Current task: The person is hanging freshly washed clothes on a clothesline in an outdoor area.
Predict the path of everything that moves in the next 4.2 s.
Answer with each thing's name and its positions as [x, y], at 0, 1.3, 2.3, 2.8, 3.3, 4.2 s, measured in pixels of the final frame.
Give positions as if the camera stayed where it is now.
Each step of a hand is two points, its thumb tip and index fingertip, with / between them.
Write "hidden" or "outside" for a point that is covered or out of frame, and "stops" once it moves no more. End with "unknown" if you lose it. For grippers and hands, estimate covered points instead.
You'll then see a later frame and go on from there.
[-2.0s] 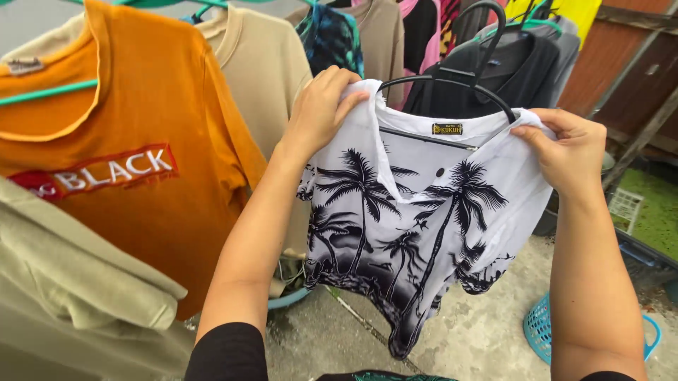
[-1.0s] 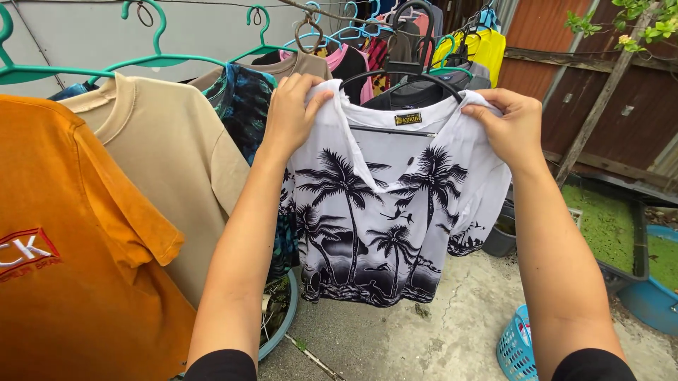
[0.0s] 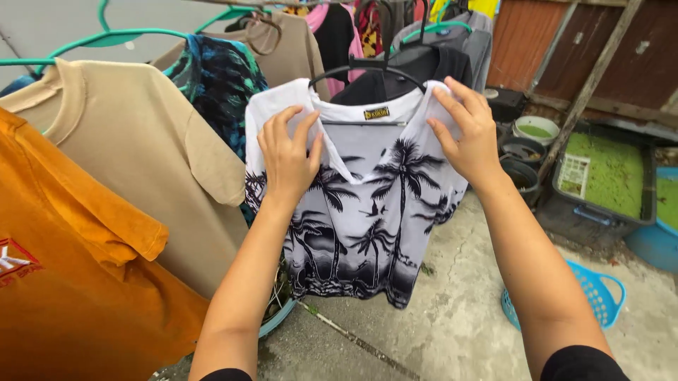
white palm-print shirt: [360, 201] [497, 234] stops
black, red and white polo shirt: hidden [615, 221] [551, 269] [605, 248] [659, 272] outside
left hand: [321, 135]/[316, 114] [591, 279]/[591, 269] [537, 304]/[530, 296] [590, 238]/[595, 241] [650, 245]/[648, 239] [671, 244]/outside
right hand: [429, 122]/[436, 91] [634, 281]/[634, 271] [553, 285]/[559, 285] [627, 264]/[641, 250] outside outside

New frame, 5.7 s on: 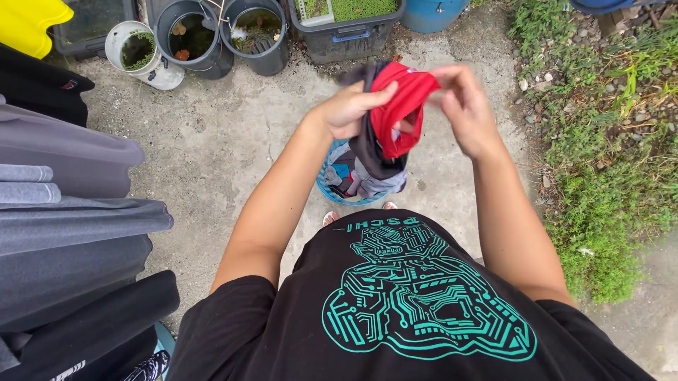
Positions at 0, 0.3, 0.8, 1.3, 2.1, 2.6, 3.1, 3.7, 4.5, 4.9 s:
black, red and white polo shirt: [392, 116] [425, 109] [424, 136] [388, 142] [398, 129] [393, 118] [432, 108] [386, 132] [380, 132] [380, 137]
left hand: [392, 86]/[412, 88] [377, 151]/[370, 115] [355, 114]/[355, 102] [363, 123]/[364, 106] [382, 99]/[397, 93] [384, 83]/[398, 77] [387, 107]/[391, 99] [404, 96]/[412, 106] [383, 110]/[385, 125] [382, 101]/[398, 111]
right hand: [422, 113]/[428, 78] [482, 49]/[483, 50] [506, 112]/[521, 86] [415, 134]/[416, 125] [412, 155]/[413, 143] [397, 161]/[418, 72] [488, 64]/[489, 74] [413, 133]/[424, 110] [419, 90]/[432, 82] [410, 135]/[405, 120]

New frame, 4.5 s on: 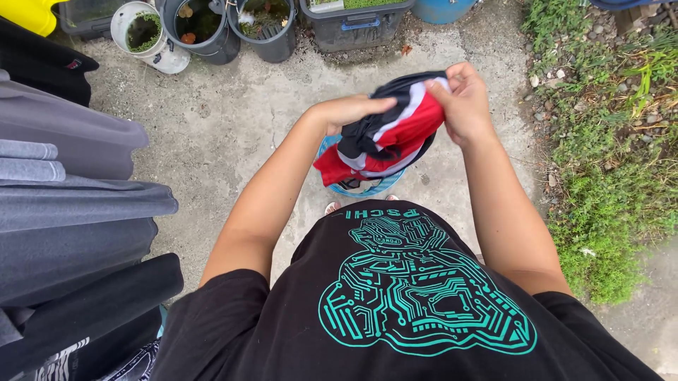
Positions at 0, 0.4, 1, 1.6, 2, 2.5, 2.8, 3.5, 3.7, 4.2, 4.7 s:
black, red and white polo shirt: [387, 127] [387, 132] [425, 110] [380, 135] [389, 141] [389, 132] [380, 142] [382, 134] [384, 124] [434, 103] [425, 44]
left hand: [391, 104]/[392, 120] [391, 95]/[407, 106] [293, 103]/[296, 114] [387, 96]/[401, 101] [397, 115]/[411, 125] [316, 103]/[308, 109] [344, 89]/[329, 73] [335, 109]/[336, 108] [328, 57]/[327, 52] [411, 65]/[420, 42] outside
right hand: [429, 85]/[443, 77] [417, 131]/[413, 116] [581, 64]/[578, 55] [428, 149]/[431, 142] [389, 125]/[380, 117] [486, 102]/[486, 106] [455, 157]/[484, 125] [421, 107]/[433, 96] [426, 114]/[440, 118] [506, 82]/[519, 67] outside

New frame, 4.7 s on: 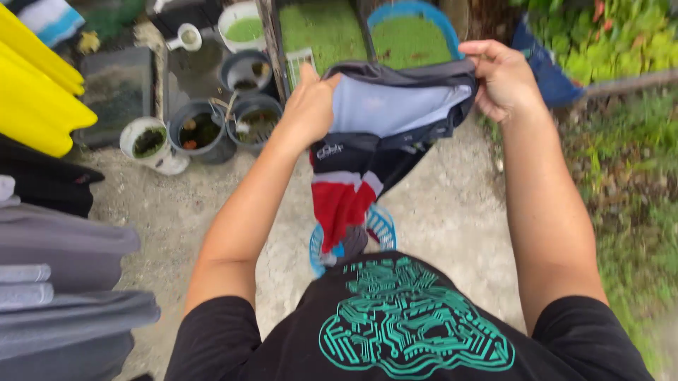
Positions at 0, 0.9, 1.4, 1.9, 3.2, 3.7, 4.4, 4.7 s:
black, red and white polo shirt: [376, 138] outside outside outside [293, 241] [237, 356] outside outside
black plastic hanger: hidden outside outside outside [273, 172] [193, 328] outside outside
left hand: [319, 105]/[338, 75] outside outside outside [233, 222]/[216, 209] outside outside outside
right hand: [470, 72]/[462, 51] outside outside outside [350, 158]/[349, 150] [288, 195]/[243, 216] outside outside

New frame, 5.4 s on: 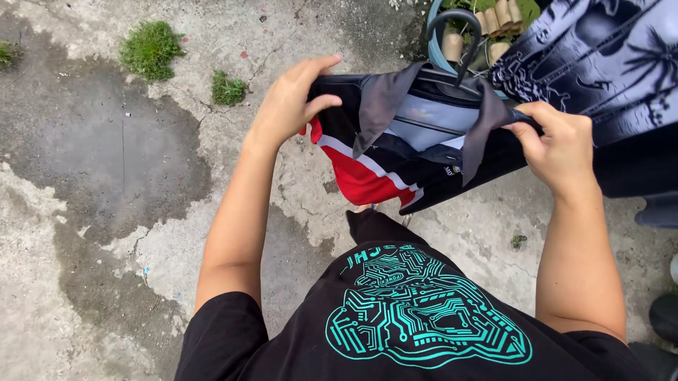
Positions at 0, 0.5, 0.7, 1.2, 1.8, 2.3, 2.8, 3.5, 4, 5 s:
black, red and white polo shirt: [413, 148] [411, 122] [428, 118] [522, 125] [566, 92] [598, 78] [568, 80] [567, 91] [595, 130] hidden
black plastic hanger: [445, 85] [482, 51] [533, 42] outside outside outside outside outside hidden hidden
left hand: [341, 100]/[337, 56] [349, 24]/outside [405, 8]/outside outside outside outside outside outside [475, 275]/[488, 275] [469, 377]/outside
right hand: [511, 124]/[517, 116] [540, 109]/[546, 104] [570, 131]/[580, 129] outside outside outside outside outside [493, 346]/[519, 359] outside

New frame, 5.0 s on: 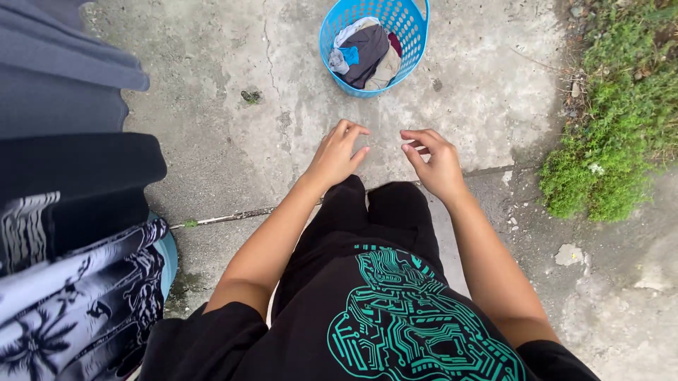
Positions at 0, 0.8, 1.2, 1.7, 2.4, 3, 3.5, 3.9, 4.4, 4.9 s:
dark gray garment with black trim: [366, 53] [366, 53] [351, 6] outside [365, 120] [391, 102] [398, 100] [397, 119] [404, 130] [397, 118]
left hand: [367, 150]/[367, 132] [363, 93]/[357, 83] [356, 99]/[347, 86] [356, 75]/[354, 69] [400, 79]/[401, 62] [376, 40]/[381, 51] [354, 7]/[382, 8] [374, 94]/[376, 43] [398, 59]/[410, 55] [394, 62]/[399, 66]
right hand: [405, 147]/[403, 133] [364, 90]/[367, 89] [371, 77]/[368, 77] [427, 41]/[426, 37] [408, 74]/[399, 68] [444, 41]/[445, 40] [455, 61]/[450, 43] [426, 78]/[431, 75] [400, 115]/[406, 75] [417, 94]/[423, 70]

